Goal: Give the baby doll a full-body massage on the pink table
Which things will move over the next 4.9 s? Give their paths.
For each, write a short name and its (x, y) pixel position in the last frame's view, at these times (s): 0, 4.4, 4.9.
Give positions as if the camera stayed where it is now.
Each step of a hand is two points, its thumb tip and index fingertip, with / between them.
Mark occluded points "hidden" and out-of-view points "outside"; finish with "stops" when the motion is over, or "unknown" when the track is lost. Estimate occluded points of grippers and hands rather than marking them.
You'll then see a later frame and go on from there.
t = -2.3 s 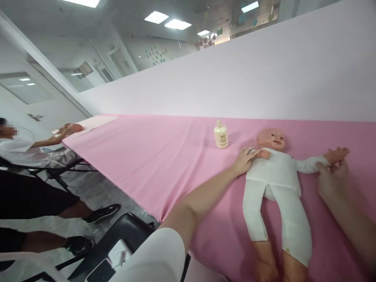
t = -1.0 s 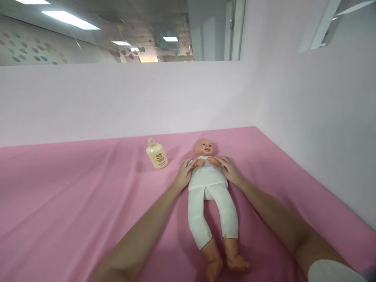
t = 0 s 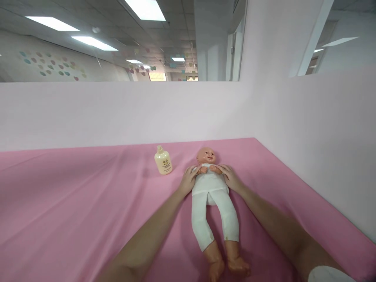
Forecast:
left hand: (195, 174)/(202, 166) (180, 167)/(169, 161) (180, 167)/(169, 160)
right hand: (224, 175)/(214, 166) (237, 166)/(242, 158) (236, 166)/(242, 158)

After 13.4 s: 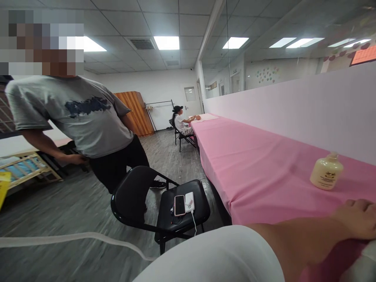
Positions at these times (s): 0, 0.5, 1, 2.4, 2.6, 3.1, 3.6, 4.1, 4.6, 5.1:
left hand: outside outside outside (369, 210)/(375, 190) (368, 209)/outside (368, 210)/(375, 190) (370, 209)/outside (373, 208)/outside (363, 195)/(352, 173) unknown

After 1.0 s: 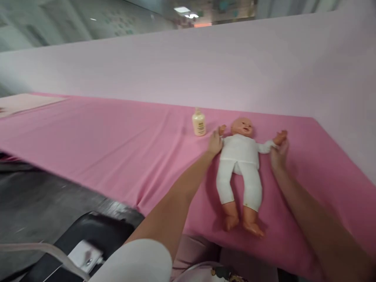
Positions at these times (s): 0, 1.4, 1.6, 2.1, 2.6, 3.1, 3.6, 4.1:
left hand: (223, 139)/(221, 129) (219, 139)/(218, 126) (219, 139)/(219, 126) (219, 139)/(218, 126) (219, 138)/(219, 126) (220, 137)/(220, 126) (215, 132)/(209, 122) unknown

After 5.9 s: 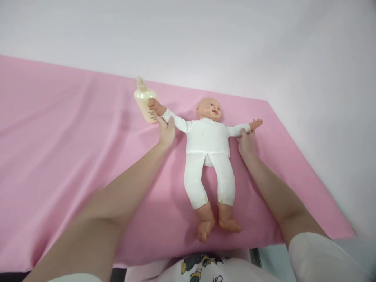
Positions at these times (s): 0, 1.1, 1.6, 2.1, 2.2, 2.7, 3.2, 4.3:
right hand: (241, 129)/(251, 122) (231, 131)/(236, 122) (241, 129)/(246, 124) (236, 132)/(248, 120) (236, 131)/(247, 118) (227, 138)/(222, 128) (237, 130)/(243, 123) (234, 129)/(243, 118)

